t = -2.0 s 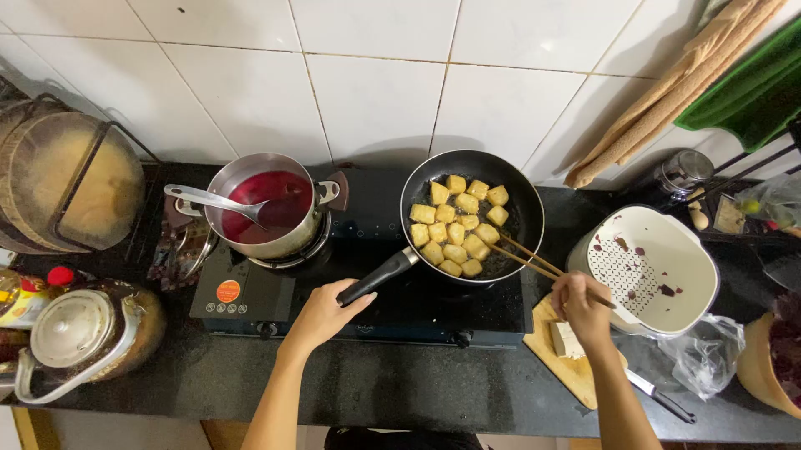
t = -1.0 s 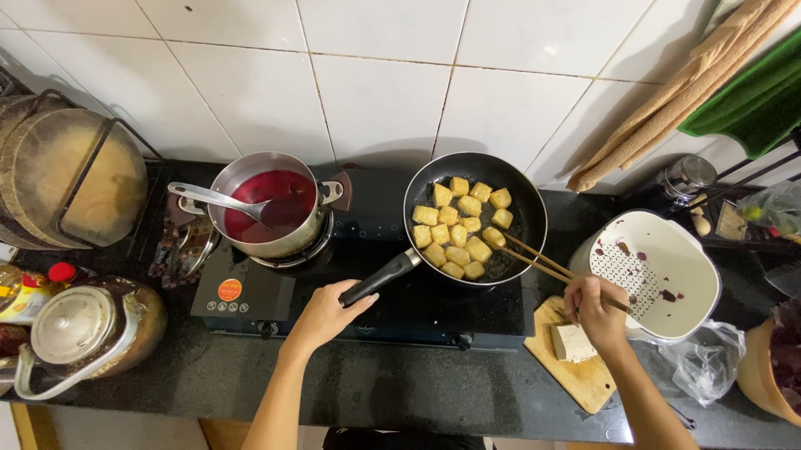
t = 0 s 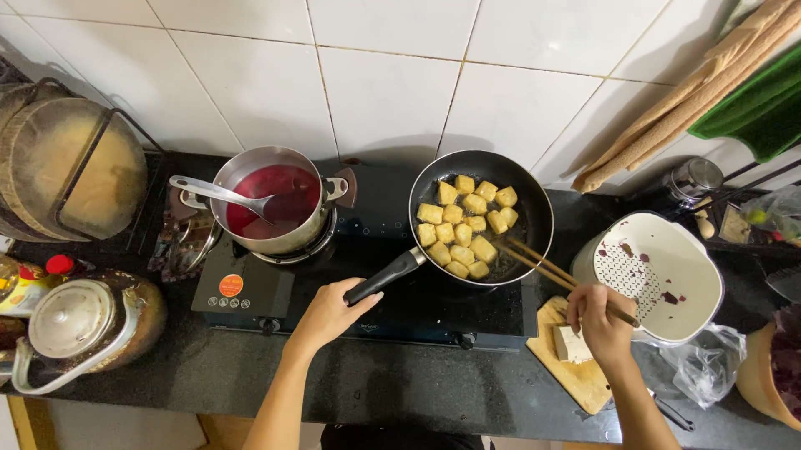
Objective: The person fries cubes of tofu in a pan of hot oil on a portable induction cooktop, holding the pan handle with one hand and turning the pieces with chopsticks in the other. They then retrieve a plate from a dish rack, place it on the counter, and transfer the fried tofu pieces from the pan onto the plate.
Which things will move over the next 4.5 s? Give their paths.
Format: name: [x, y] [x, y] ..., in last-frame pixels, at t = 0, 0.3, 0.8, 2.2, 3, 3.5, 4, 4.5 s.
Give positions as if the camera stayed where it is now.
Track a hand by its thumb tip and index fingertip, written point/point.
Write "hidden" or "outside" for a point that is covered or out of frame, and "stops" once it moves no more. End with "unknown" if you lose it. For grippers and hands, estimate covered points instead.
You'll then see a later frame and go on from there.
wooden chopsticks: [563, 280] [552, 279] [545, 286] [511, 300] [527, 295] [511, 305] [535, 295] [525, 293]
right hand: [596, 281]/[573, 301] [579, 276]/[560, 298] [567, 289]/[557, 313] [515, 349]/[529, 338] [544, 298]/[523, 315] [521, 365]/[538, 340] [556, 295]/[536, 318] [532, 313]/[531, 316]

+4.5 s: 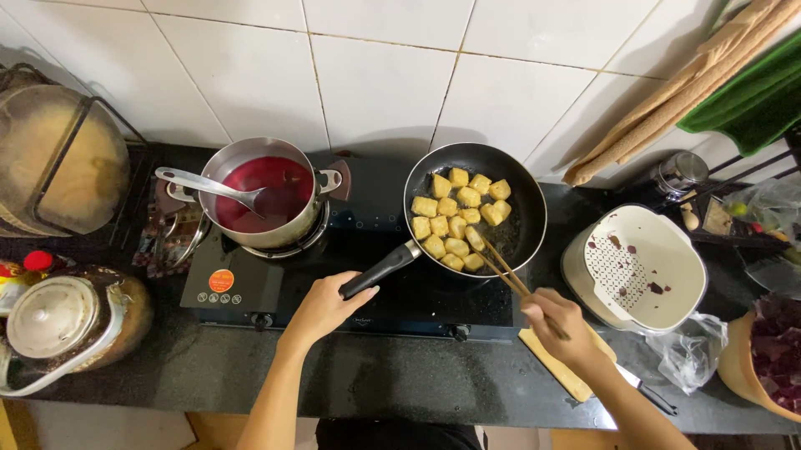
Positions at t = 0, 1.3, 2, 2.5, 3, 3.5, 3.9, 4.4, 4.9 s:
wooden chopsticks: [518, 285] [542, 242] [520, 224] [506, 267] [505, 274] [522, 272] [521, 282] [503, 276] [491, 282]
fried tofu cube: [474, 238] [495, 246] stops
right hand: [526, 304]/[524, 308] [563, 219]/[544, 244] [523, 193]/[517, 226] [527, 263]/[504, 279] [525, 274]/[499, 288] [537, 278]/[530, 297] [544, 280]/[520, 297] [516, 271]/[495, 285] [498, 287]/[482, 299]

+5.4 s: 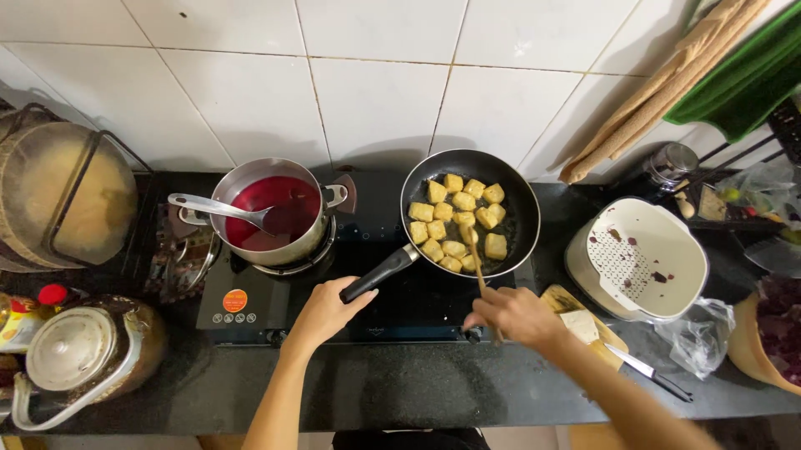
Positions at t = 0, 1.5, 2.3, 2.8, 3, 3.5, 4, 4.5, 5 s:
wooden chopsticks: [482, 283] [521, 267] [493, 288] [495, 284] [514, 285] [489, 288] [514, 284] [505, 277] [491, 283]
fried tofu cube: [454, 249] [454, 249] [454, 235] [446, 237] [451, 237] [459, 239] [456, 243] [461, 234] [460, 234]
right hand: [467, 328]/[486, 314] [536, 268]/[527, 284] [504, 289]/[489, 301] [496, 325]/[503, 317] [529, 285]/[514, 302] [482, 319]/[495, 315] [531, 285]/[513, 300] [529, 279]/[506, 294] [482, 318]/[495, 309]

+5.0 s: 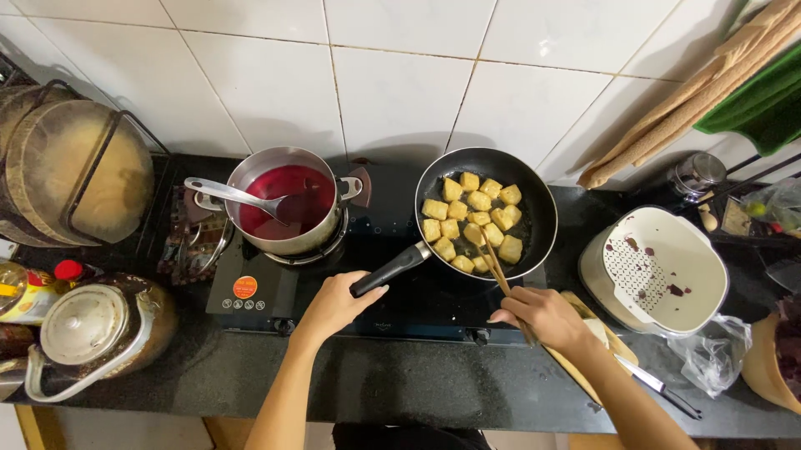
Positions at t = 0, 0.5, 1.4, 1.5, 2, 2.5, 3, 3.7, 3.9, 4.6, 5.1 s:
wooden chopsticks: [504, 285] [541, 285] [541, 273] [541, 274] [557, 278] [554, 278] [565, 275] [562, 282] [558, 279] [564, 282] [538, 287]
fried tofu cube: [482, 262] [482, 262] [482, 262] [482, 262] [482, 262] [482, 262] [482, 262] [495, 254] [497, 246] [497, 246] [487, 245]
left hand: [383, 291]/[378, 286] [383, 289]/[378, 287] [384, 290]/[378, 288] [383, 290]/[377, 286] [383, 290]/[377, 287] [391, 286]/[386, 280] [388, 292]/[385, 281] [485, 359]/[464, 356] [493, 353]/[471, 351] [485, 338]/[478, 354] [455, 361]/[449, 366]
right hand: [493, 320]/[506, 312] [545, 290]/[542, 300] [568, 279]/[550, 296] [567, 277]/[549, 294] [595, 273]/[566, 296] [572, 274]/[552, 294] [588, 272]/[569, 291] [574, 276]/[564, 299] [574, 273]/[562, 296] [578, 273]/[564, 296] [557, 288]/[539, 306]

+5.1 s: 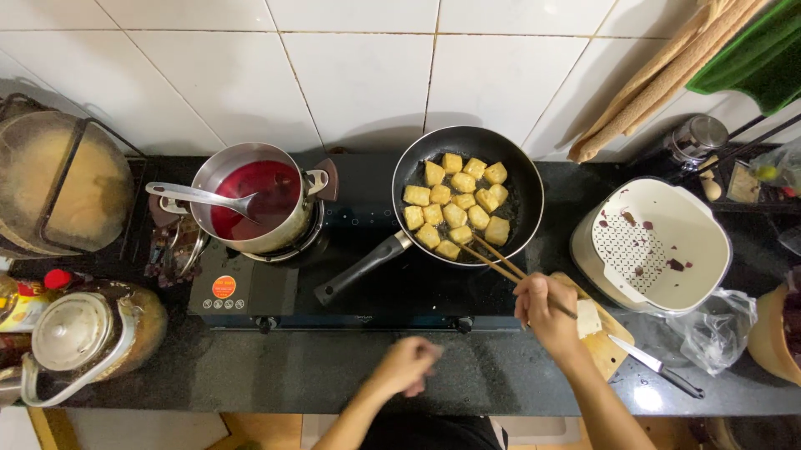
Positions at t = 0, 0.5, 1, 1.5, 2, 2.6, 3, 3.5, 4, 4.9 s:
wooden chopsticks: [516, 275] [507, 283] [507, 280] [506, 280] [522, 270] [531, 261] [504, 221] [471, 205] [515, 245] [531, 279]
fried tofu cube: [461, 234] [452, 239] [443, 239] [454, 241] [464, 237] [472, 232] stops
left hand: [438, 351]/[434, 356] [316, 297]/[323, 285] [336, 296]/[331, 281] [346, 300]/[338, 277] stops
right hand: [533, 275]/[517, 294] [513, 303]/[514, 305] [514, 302]/[520, 314] [516, 304]/[523, 306] [526, 274]/[530, 283] [541, 258]/[541, 276] [501, 203]/[495, 225] [474, 168]/[475, 201] [537, 230]/[529, 261] [556, 273]/[536, 297]

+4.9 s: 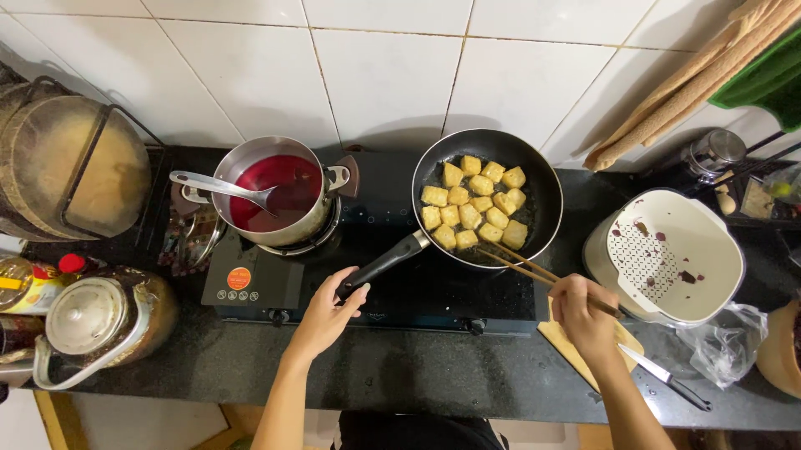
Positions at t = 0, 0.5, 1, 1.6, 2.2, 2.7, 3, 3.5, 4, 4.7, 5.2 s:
wooden chopsticks: [548, 279] [534, 289] [525, 277] [531, 283] [531, 278] [511, 273] [497, 279] [527, 267] [517, 273] [511, 258] [492, 261]
right hand: [575, 272]/[553, 297] [544, 288]/[536, 304] [564, 271]/[528, 290] [561, 281]/[534, 304] [559, 276]/[534, 295] [533, 270]/[512, 290] [491, 308]/[502, 299] [531, 281]/[538, 292] [531, 270]/[520, 289] [524, 253]/[506, 274] [499, 256]/[487, 276]

